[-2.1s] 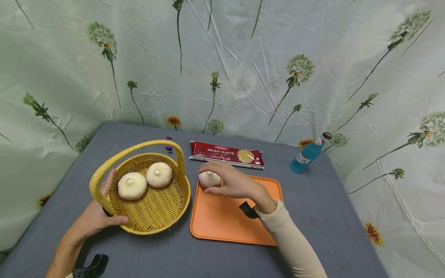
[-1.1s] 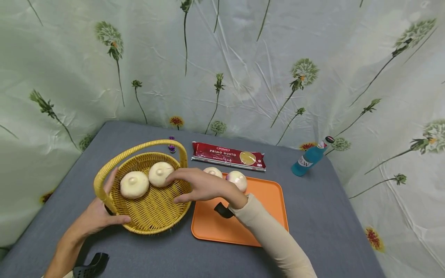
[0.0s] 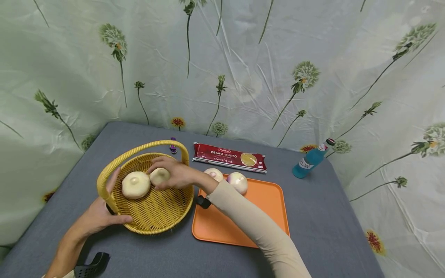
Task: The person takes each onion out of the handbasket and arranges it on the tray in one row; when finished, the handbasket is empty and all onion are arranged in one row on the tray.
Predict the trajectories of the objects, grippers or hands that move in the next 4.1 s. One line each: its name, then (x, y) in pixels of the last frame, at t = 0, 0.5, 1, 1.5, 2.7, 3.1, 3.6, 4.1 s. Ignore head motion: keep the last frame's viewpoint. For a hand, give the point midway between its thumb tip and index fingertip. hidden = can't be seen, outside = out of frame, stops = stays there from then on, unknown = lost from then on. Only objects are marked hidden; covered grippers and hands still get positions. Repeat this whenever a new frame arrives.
white and purple onion: (161, 176) (160, 178) (160, 182) (161, 186) (161, 194) (163, 196) (171, 198) (183, 194)
right hand: (149, 183) (150, 182) (152, 183) (153, 188) (152, 194) (152, 196) (162, 199) (175, 195)

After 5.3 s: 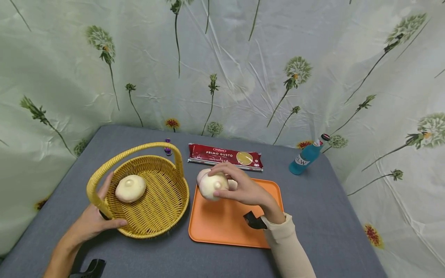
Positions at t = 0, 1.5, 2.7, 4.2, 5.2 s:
white and purple onion: (213, 186) (239, 181) (254, 178) (255, 184) (254, 185)
right hand: (209, 186) (239, 179) (254, 176) (253, 181) (252, 182)

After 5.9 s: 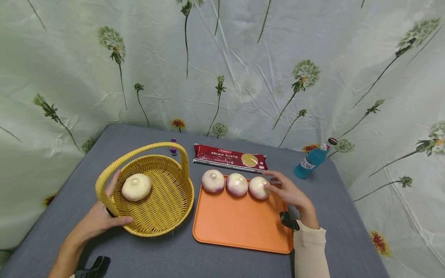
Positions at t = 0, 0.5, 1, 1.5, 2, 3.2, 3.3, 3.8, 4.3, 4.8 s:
right hand: (262, 181) (262, 177) (249, 175) (231, 175) (215, 176) (166, 181) (162, 179) (145, 182) (130, 185) (131, 182)

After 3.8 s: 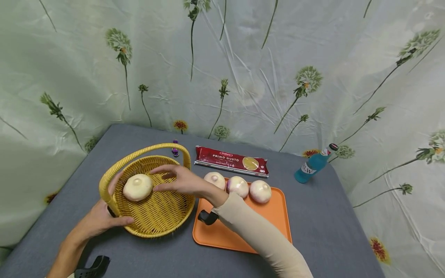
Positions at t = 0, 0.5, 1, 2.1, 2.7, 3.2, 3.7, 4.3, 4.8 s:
white and purple onion: (138, 188) (138, 188) (137, 187) (138, 188) (137, 192) (140, 192) (142, 192) (144, 195) (149, 199)
right hand: (148, 182) (133, 184) (134, 182) (132, 184) (131, 187) (133, 186) (135, 188) (139, 192) (144, 195)

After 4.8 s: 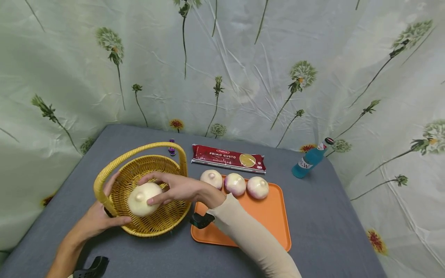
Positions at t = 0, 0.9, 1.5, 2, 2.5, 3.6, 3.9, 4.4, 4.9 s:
white and purple onion: (145, 199) (165, 192) (191, 184) (211, 181) (234, 180) (264, 182) (272, 183) (282, 182) (284, 185)
right hand: (140, 195) (160, 189) (187, 182) (210, 178) (235, 177) (264, 179) (272, 180) (284, 180) (285, 182)

